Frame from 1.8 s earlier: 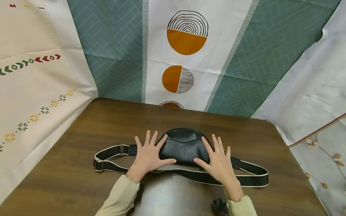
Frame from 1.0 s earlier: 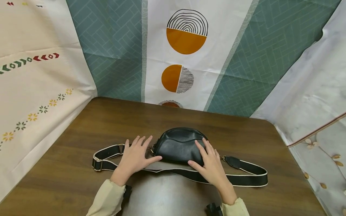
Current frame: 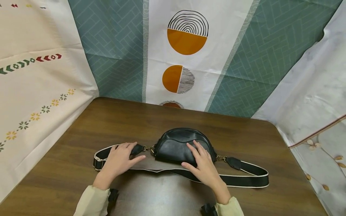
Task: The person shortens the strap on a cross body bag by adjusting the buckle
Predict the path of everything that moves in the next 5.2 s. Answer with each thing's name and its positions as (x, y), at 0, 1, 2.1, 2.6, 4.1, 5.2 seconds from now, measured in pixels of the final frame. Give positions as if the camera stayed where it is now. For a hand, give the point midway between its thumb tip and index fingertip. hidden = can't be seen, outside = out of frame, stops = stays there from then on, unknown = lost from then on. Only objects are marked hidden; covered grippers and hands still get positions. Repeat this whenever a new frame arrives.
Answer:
black bag strap with white edges and buckle: (173, 172) (173, 172) (173, 172) (173, 172) (165, 174) (164, 172)
left hand: (138, 150) (125, 151) (106, 157) (99, 160) (106, 158) (122, 152)
right hand: (183, 153) (172, 159) (170, 163) (170, 164) (172, 164) (173, 165)

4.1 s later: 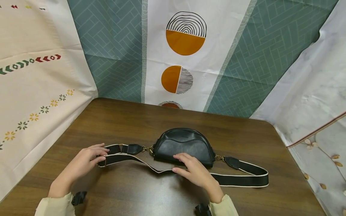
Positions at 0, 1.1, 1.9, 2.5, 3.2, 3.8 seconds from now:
black bag strap with white edges and buckle: (163, 172) (162, 169) (162, 170) (164, 172) (165, 169) (170, 166)
left hand: (105, 158) (120, 151) (136, 153) (146, 154) (161, 159) (170, 163)

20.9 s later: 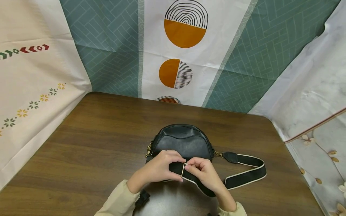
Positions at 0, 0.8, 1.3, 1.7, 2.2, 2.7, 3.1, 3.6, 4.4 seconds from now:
black bag strap with white edges and buckle: (187, 174) (186, 169) (186, 169) (186, 169) (186, 171) (188, 171) (187, 165) stops
left hand: (183, 172) (180, 168) (181, 168) (182, 168) (183, 171) (184, 170) (183, 168) stops

